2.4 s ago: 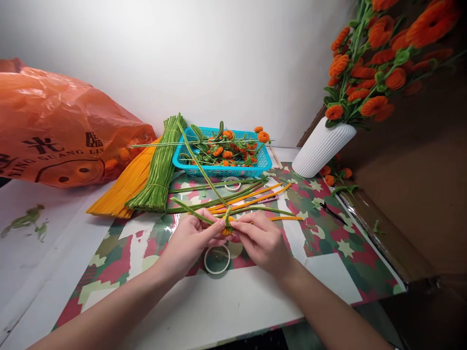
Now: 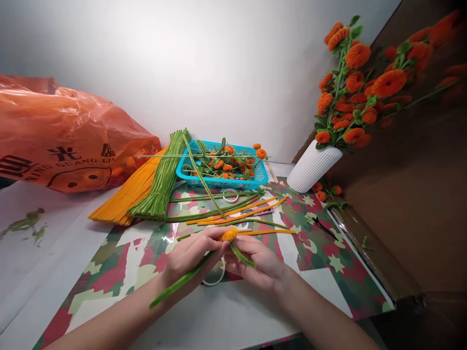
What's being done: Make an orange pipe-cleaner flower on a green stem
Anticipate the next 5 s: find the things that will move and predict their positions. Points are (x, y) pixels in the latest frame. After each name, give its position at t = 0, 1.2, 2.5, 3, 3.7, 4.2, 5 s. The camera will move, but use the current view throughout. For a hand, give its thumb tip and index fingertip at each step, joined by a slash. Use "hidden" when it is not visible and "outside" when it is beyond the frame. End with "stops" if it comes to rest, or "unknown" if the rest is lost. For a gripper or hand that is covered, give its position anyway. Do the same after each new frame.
orange pipe-cleaner flower with green stem: (228, 237) (228, 236) (237, 243) (234, 239) (230, 246) (230, 242) (229, 240)
left hand: (224, 245)/(221, 256) (230, 232)/(231, 228) (236, 243)/(232, 247) (235, 240)/(227, 240) (236, 253)/(231, 244) (228, 238)/(228, 241) (231, 237)/(223, 240)
right hand: (229, 237)/(226, 246) (236, 245)/(235, 245) (244, 236)/(238, 236) (239, 243)/(235, 239) (236, 243)/(238, 241) (237, 242)/(233, 245) (242, 240)/(235, 239)

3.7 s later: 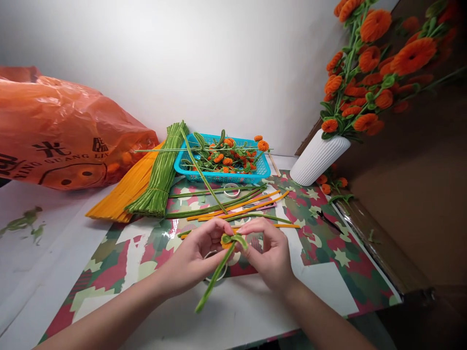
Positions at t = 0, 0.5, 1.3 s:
left hand: (237, 249)/(232, 240) (229, 234)/(229, 237) (231, 233)/(224, 236)

